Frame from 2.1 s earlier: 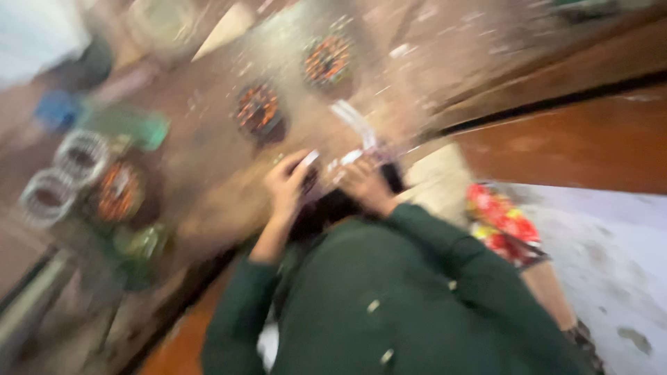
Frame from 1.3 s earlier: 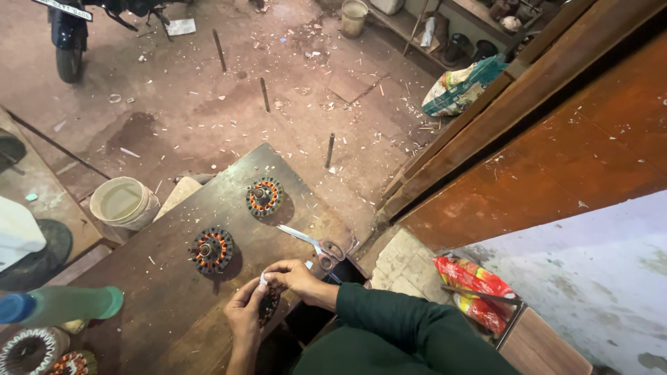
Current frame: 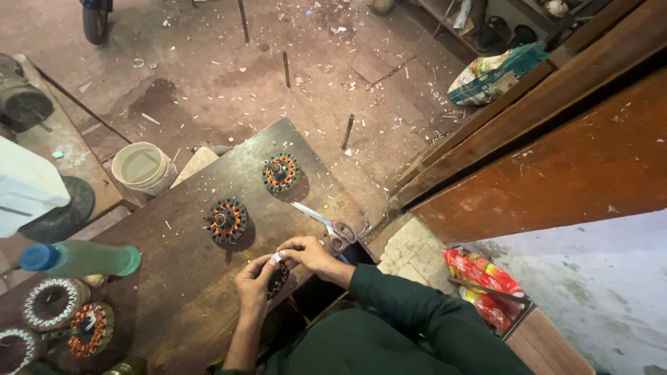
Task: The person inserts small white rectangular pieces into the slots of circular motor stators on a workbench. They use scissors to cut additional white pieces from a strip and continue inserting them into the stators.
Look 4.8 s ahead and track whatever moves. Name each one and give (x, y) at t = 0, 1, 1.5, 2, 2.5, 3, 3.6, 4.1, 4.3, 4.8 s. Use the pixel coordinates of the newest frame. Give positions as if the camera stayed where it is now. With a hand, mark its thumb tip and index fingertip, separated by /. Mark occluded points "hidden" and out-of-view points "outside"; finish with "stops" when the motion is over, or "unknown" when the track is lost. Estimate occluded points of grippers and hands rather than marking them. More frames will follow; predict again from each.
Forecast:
scissors with reddish handles: (329, 226) (329, 226) (329, 226) (329, 226) (323, 221) (310, 240) (287, 265) (290, 263) (291, 262) (313, 218)
right hand: (283, 253)/(279, 251) (281, 256)/(277, 253) (280, 255)/(276, 252) (301, 245)/(296, 236) (332, 237)/(327, 217) (319, 257)/(312, 228) (297, 299)/(283, 253) (305, 292)/(284, 254) (307, 289)/(285, 250) (321, 237)/(321, 235)

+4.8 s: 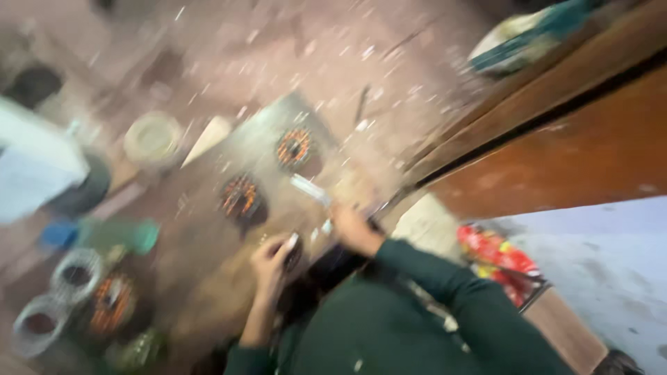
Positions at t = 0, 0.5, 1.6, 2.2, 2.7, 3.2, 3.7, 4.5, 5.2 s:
small black stator with steel shaft: (293, 253) (296, 254) (298, 252) (301, 251) (299, 247) (285, 259) stops
small white insulation piece: (292, 240) (297, 231) (294, 231) (298, 233) (308, 227) (316, 222) (304, 234) (280, 263) (280, 256)
left hand: (291, 242)/(290, 238) (296, 236)/(297, 230) (293, 235)/(292, 228) (297, 236)/(296, 231) (292, 231)/(291, 225) (283, 261)/(273, 248) (284, 260)/(275, 246) (283, 258)/(277, 246) (284, 258)/(281, 249)
right hand: (332, 220)/(332, 218) (301, 230)/(297, 227) (299, 230)/(295, 228) (303, 232)/(299, 228) (300, 237)/(293, 226) (321, 219)/(318, 215) (311, 233)/(306, 230) (284, 256)/(278, 259) (286, 255)/(282, 251)

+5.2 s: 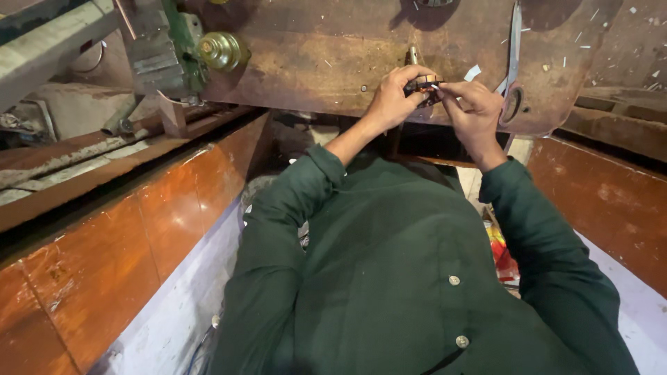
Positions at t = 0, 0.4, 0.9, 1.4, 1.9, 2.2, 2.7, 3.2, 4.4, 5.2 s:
small black stator with steel shaft: (425, 86) (427, 88) (428, 87) (428, 92) (428, 128) (429, 126) (437, 108) (431, 90) (424, 87) (427, 91)
small white insulation piece: (472, 73) (472, 73) (472, 73) (472, 73) (472, 73) (472, 73) (472, 73) hidden (433, 93) (438, 90)
left hand: (427, 92)/(433, 78) (428, 92)/(428, 79) (429, 92)/(430, 80) (432, 99)/(439, 83) (426, 140)/(425, 120) (429, 140)/(427, 121) (435, 119)/(445, 99) (429, 96)/(429, 70) (424, 96)/(432, 80) (426, 95)/(429, 82)
right hand: (440, 93)/(443, 86) (442, 97)/(443, 90) (443, 97)/(441, 91) (445, 96)/(446, 91) (439, 139)/(441, 120) (441, 138)/(441, 120) (444, 119)/(448, 96) (487, 79)/(487, 70) (438, 103)/(437, 98) (448, 95)/(450, 86)

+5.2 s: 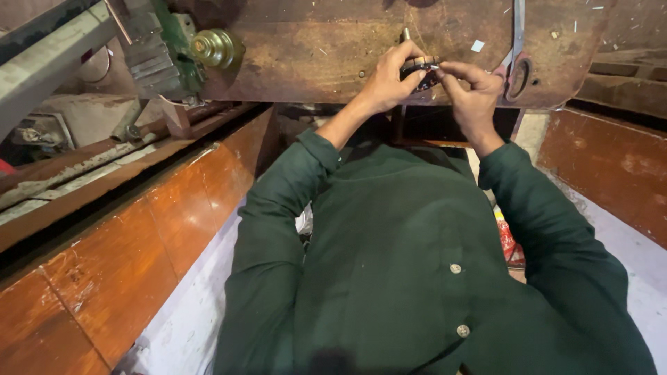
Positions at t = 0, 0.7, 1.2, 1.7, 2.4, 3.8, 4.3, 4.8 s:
small black stator with steel shaft: (421, 70) (421, 72) (440, 64) (429, 70) (435, 73) (437, 70) (432, 70) (431, 82)
left hand: (420, 74)/(422, 60) (421, 76)/(423, 62) (441, 61)/(446, 44) (430, 60)/(433, 49) (439, 62)/(435, 46) (434, 67)/(436, 47) (431, 76)/(439, 51) (428, 94)/(437, 73)
right hand: (442, 72)/(444, 62) (437, 80)/(434, 72) (466, 75)/(465, 56) (453, 65)/(462, 50) (456, 64)/(459, 42) (449, 69)/(450, 56) (451, 73)/(461, 57) (447, 87)/(456, 69)

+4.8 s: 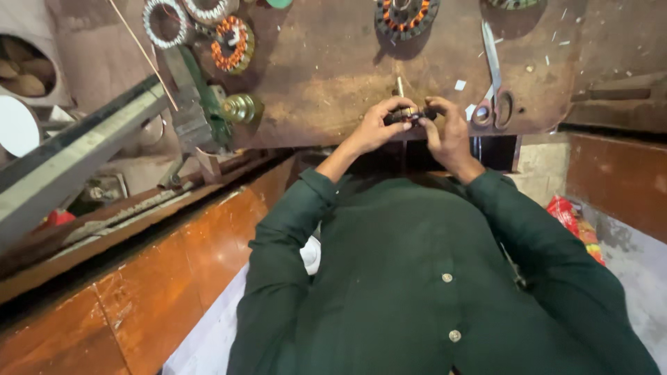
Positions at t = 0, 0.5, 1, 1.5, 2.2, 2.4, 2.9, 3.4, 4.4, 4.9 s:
small black stator with steel shaft: (410, 116) (412, 144) (407, 119) (407, 109) stops
small white insulation piece: (460, 85) (460, 85) (460, 85) (460, 85) (460, 80) (428, 107) (416, 115) (408, 117) (411, 108) hidden
left hand: (408, 126)/(414, 108) (402, 158)/(414, 140) (404, 132)/(406, 113) (406, 116)/(407, 91) (409, 107)/(403, 95) (404, 112)/(399, 94) (404, 113)/(408, 94) (404, 117)/(408, 100) stops
right hand: (424, 119)/(429, 103) (425, 147)/(423, 129) (421, 128)/(415, 105) (421, 105)/(421, 84) (462, 83)/(464, 76) (437, 108)/(436, 101) (421, 117)/(420, 113) (413, 115)/(410, 114) (415, 114)/(416, 106) (415, 116)/(410, 109)

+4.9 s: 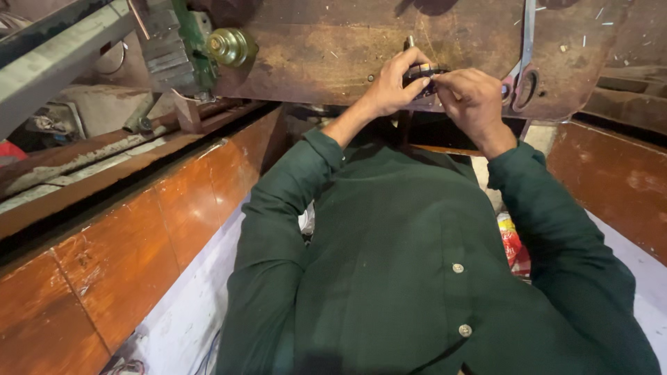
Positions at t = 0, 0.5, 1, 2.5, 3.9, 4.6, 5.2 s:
scissors with reddish handles: (523, 65) (523, 65) (523, 65) (523, 65) (553, 57) (580, 60) (580, 60)
small black stator with steel shaft: (424, 76) (424, 78) (421, 115) (428, 91) (447, 83) (454, 84) (455, 82)
small white insulation piece: (493, 86) (493, 86) (493, 86) (493, 86) (493, 86) (481, 103) (477, 56)
left hand: (425, 80)/(426, 67) (427, 82)/(433, 63) (423, 125)/(429, 101) (428, 106)/(433, 82) (480, 72)/(482, 66) (486, 59)/(485, 57) (481, 63)/(484, 55)
right hand: (439, 86)/(436, 77) (440, 78)/(452, 70) (432, 117)/(439, 95) (439, 97)/(438, 73) (529, 84)/(558, 66) (488, 119)/(490, 105) (500, 63)/(502, 54)

